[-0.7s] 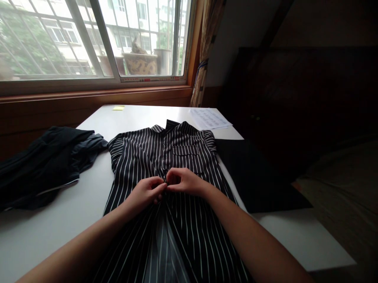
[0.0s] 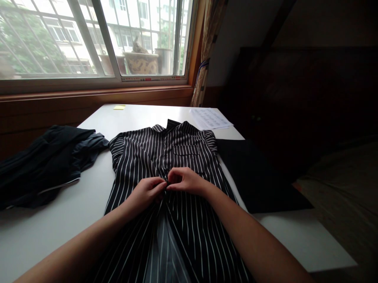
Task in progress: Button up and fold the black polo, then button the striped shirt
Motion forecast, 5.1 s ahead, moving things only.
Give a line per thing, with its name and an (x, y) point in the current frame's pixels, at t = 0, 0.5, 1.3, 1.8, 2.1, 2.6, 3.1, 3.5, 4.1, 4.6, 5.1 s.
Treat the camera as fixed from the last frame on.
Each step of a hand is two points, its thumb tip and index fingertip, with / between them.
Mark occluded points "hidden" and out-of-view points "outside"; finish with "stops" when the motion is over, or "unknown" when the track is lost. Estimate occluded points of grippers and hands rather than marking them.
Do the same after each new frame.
black shirt with white stripes: (168, 194) (168, 194) (168, 194) (168, 195) (168, 194) (168, 194) (167, 185) (164, 175) (163, 172) stops
left hand: (168, 185)/(166, 192) (165, 184)/(166, 189) (166, 182)/(166, 187) (167, 185)/(167, 189) (166, 187)/(165, 190) (148, 170)/(148, 167) (143, 161)/(142, 152) (144, 150)/(142, 143) (145, 154)/(146, 150) (146, 172)/(148, 169) (146, 178)/(151, 173)
right hand: (168, 191)/(169, 184) (167, 189)/(169, 186) (169, 186)/(168, 183) (170, 188)/(169, 186) (172, 187)/(169, 186) (192, 159)/(190, 156) (189, 155)/(188, 149) (185, 146)/(185, 141) (181, 150)/(181, 152) (165, 183)/(165, 182) (167, 182)/(166, 182)

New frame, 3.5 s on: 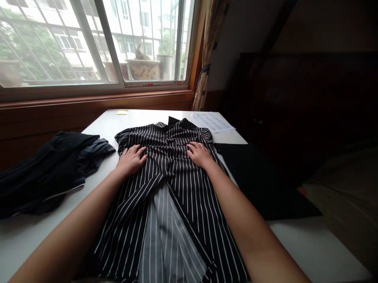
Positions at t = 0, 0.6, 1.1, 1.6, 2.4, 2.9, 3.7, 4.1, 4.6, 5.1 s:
left hand: (147, 155)/(146, 148) (150, 159)/(150, 155) (151, 177)/(152, 174) (151, 183)/(155, 179) (155, 189)/(156, 190) (160, 190)/(158, 193) (163, 192)/(162, 195) (164, 191)/(162, 194) (163, 189)/(161, 193) (162, 188)/(161, 191)
right hand: (188, 151)/(188, 145) (185, 155)/(184, 156) (169, 189)/(169, 187) (171, 187)/(170, 187) (172, 186)/(172, 186) (169, 189)/(168, 188) (168, 192)/(165, 193) (167, 192)/(164, 192) (167, 189)/(163, 189) (169, 190)/(162, 187)

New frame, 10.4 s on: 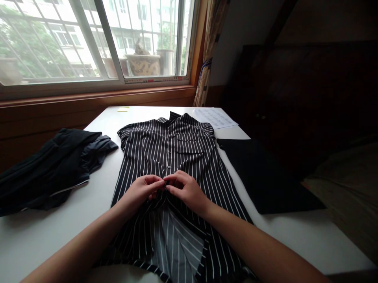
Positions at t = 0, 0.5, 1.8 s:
right hand: (168, 187)/(164, 181) (167, 189)/(168, 179) (180, 187)/(173, 180)

